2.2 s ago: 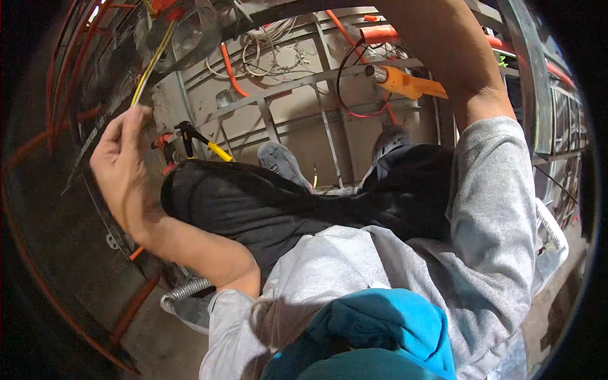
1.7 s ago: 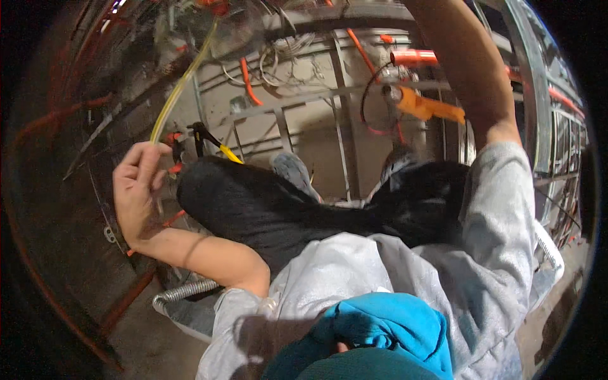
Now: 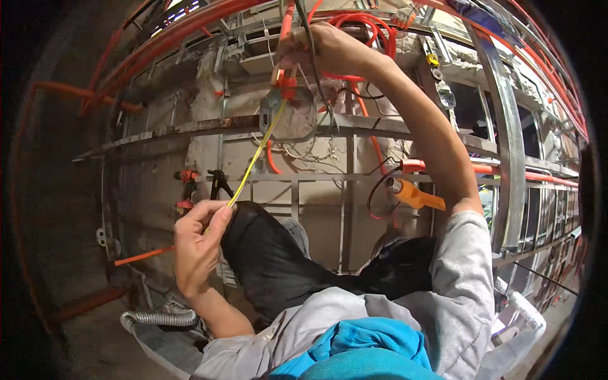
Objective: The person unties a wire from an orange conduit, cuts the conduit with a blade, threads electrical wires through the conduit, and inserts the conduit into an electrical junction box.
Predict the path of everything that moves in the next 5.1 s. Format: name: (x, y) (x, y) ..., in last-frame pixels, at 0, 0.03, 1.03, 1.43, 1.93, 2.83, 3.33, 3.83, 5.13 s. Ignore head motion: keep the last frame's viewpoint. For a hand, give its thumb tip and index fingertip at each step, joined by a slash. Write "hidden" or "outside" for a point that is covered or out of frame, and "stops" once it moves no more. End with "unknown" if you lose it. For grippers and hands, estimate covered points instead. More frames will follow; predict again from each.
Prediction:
yellow and white electrical wires: (242, 185) (240, 186) (261, 192) (265, 187) (260, 184) (267, 194) (272, 202) (264, 195) (270, 192)
orange conduit pipe: (286, 27) (284, 26) (285, 32) (292, 30) (285, 34) (290, 25) (291, 41) (291, 43) (296, 21)
left hand: (231, 208)/(234, 207) (227, 211)/(231, 210) (286, 131)/(255, 101) (290, 132)/(264, 106) (275, 147)/(262, 153) (263, 209)/(270, 224) (265, 226)/(274, 236) (270, 193)/(269, 188) (288, 101)/(267, 112)
right hand: (284, 68)/(276, 61) (288, 66)/(283, 58) (274, 49)/(274, 55) (280, 45)/(283, 53) (279, 46)/(279, 52) (270, 46)/(272, 46) (273, 38)/(274, 35) (273, 36)/(281, 25) (274, 56)/(275, 54)

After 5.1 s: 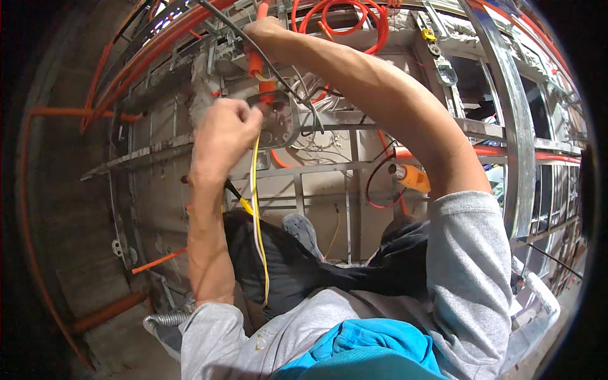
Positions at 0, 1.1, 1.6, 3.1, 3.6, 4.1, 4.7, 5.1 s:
yellow and white electrical wires: (255, 199) (246, 198) (252, 194) (260, 206) (265, 206) (265, 206) (266, 207) (261, 205)
orange conduit pipe: (260, 19) (248, 21) (247, 24) (240, 49) (243, 43) (241, 49) (247, 43) (248, 41)
left hand: (257, 106)/(239, 121) (254, 88)/(257, 99) (257, 81)/(261, 94) (253, 80)/(262, 91) (255, 71)/(268, 83) (258, 70)/(268, 85) (261, 69)/(271, 82) (263, 71)/(272, 82)
right hand: (245, 59)/(246, 57) (233, 49)/(238, 53) (241, 62)/(243, 53) (279, 25)/(269, 4) (257, 66)/(249, 87) (271, 101)/(278, 92) (298, 137)/(330, 106) (300, 139)/(328, 112)

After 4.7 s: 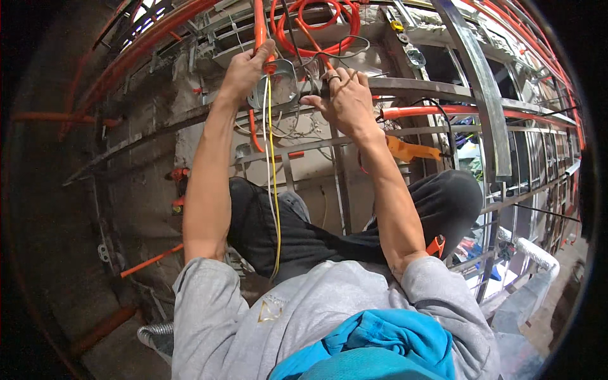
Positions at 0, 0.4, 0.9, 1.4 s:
yellow and white electrical wires: (271, 171) (267, 167) (258, 169) (261, 170)
left hand: (273, 42)/(277, 57) (274, 44)/(278, 57) (261, 46)/(279, 44) (269, 45)/(278, 50)

